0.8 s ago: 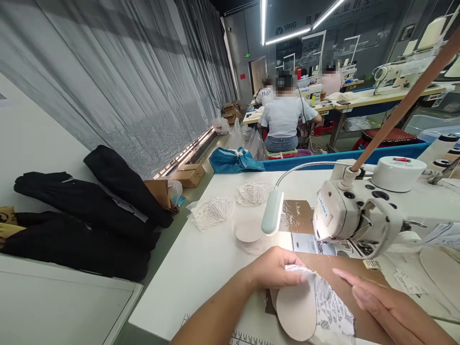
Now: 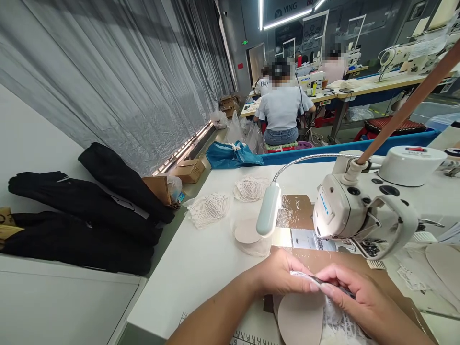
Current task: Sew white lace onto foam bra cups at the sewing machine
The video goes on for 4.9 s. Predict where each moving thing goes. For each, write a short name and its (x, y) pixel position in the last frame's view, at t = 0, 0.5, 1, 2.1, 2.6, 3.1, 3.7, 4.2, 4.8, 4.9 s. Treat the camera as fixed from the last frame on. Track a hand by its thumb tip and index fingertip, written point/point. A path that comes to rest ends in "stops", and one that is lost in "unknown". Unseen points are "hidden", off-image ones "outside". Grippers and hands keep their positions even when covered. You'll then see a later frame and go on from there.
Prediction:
foam bra cup with white lace: (310, 316) (313, 315) (327, 320) (331, 329) (319, 313) (343, 322) stops
foam bra cup with white lace: (249, 234) (249, 234) (249, 234) (249, 234) (270, 263) (286, 291) (289, 303) (291, 305) (294, 305) (288, 304)
metal thread snips: (335, 286) (343, 292) (344, 289) (336, 284) (325, 278) (316, 272) (322, 261) (321, 280) (327, 289) (324, 274)
left hand: (322, 292)/(318, 290) (287, 289)/(297, 275) (304, 294)/(297, 283) (327, 299)/(324, 303) (275, 246)/(274, 235) (288, 258)/(289, 253) (312, 286)/(312, 281) (313, 287)/(310, 284) (282, 285)/(285, 275) (282, 278)/(287, 273)
right hand: (321, 283)/(316, 292) (324, 293)/(338, 304) (323, 282)/(324, 296) (329, 279)/(322, 286) (343, 339)/(339, 344) (298, 272)/(305, 286) (326, 265)/(311, 257) (312, 281)/(307, 285) (311, 278)/(322, 298) (313, 270)/(315, 292)

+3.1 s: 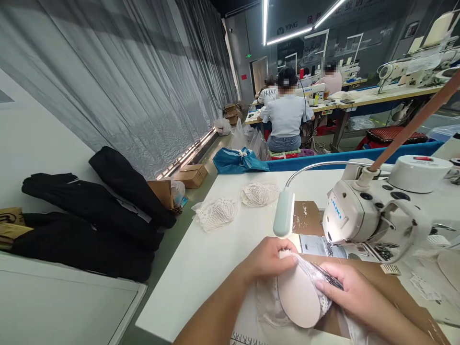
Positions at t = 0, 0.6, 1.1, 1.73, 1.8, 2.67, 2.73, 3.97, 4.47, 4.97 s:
foam bra cup with white lace: (300, 294) (305, 300) (308, 302) (310, 303) (304, 303) (310, 296) (310, 296) (310, 317) (283, 299) hidden
metal thread snips: (328, 277) (334, 267) (334, 285) (341, 294) (337, 279) (337, 281) (339, 284) hidden (304, 264) hidden
left hand: (299, 262)/(300, 258) (326, 290)/(325, 286) (327, 291)/(322, 289) (295, 290)/(297, 280) (295, 282)/(298, 277) (321, 284)/(319, 281) (322, 284)/(319, 282) (315, 302)/(310, 292) (240, 246)/(241, 248) (235, 227)/(234, 207)
right hand: (311, 276)/(317, 291) (339, 270)/(322, 262) (325, 285)/(319, 291) (324, 282)/(335, 304) (326, 275)/(328, 298) (332, 279)/(318, 270) (331, 281)/(317, 274) unknown

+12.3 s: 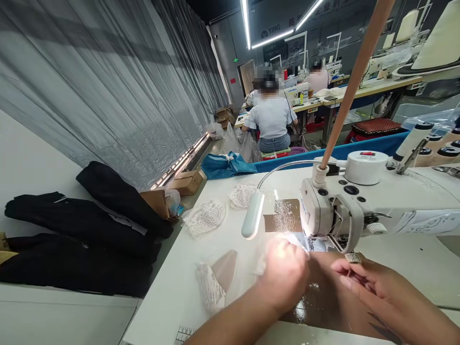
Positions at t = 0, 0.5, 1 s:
foam bra cup with white lace and mesh: (286, 247) (308, 285) (298, 261)
left hand: (298, 264)/(300, 271) (315, 277)/(322, 278) (311, 253)/(313, 255)
right hand: (343, 274)/(331, 273) (347, 284)/(321, 275) (339, 268)/(312, 255)

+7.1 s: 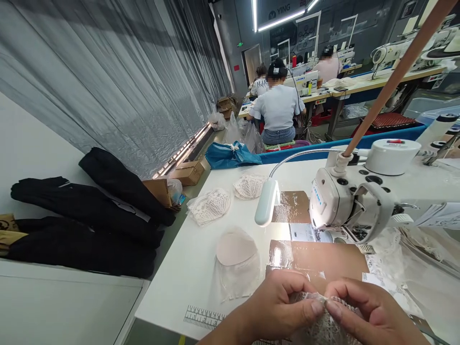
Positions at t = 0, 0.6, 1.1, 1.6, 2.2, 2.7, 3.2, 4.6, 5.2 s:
foam bra cup with white lace and mesh: (321, 324) (281, 237) (299, 240) (299, 235) (298, 228) (310, 294) (312, 298) (302, 269) (307, 254)
left hand: (325, 311)/(319, 316) (286, 240)/(287, 253) (322, 261)/(320, 267) (315, 247)/(317, 249) (308, 240)/(314, 230) (303, 262)/(315, 251) (325, 278)/(298, 260) (304, 251)/(315, 236) (316, 265)/(309, 269)
right hand: (322, 298)/(337, 321) (348, 263)/(338, 259) (344, 267)/(318, 256) (350, 257)/(319, 241) (347, 262)/(319, 246) (343, 274)/(319, 269) (341, 274)/(327, 279) (341, 263)/(316, 251) (345, 269)/(333, 268)

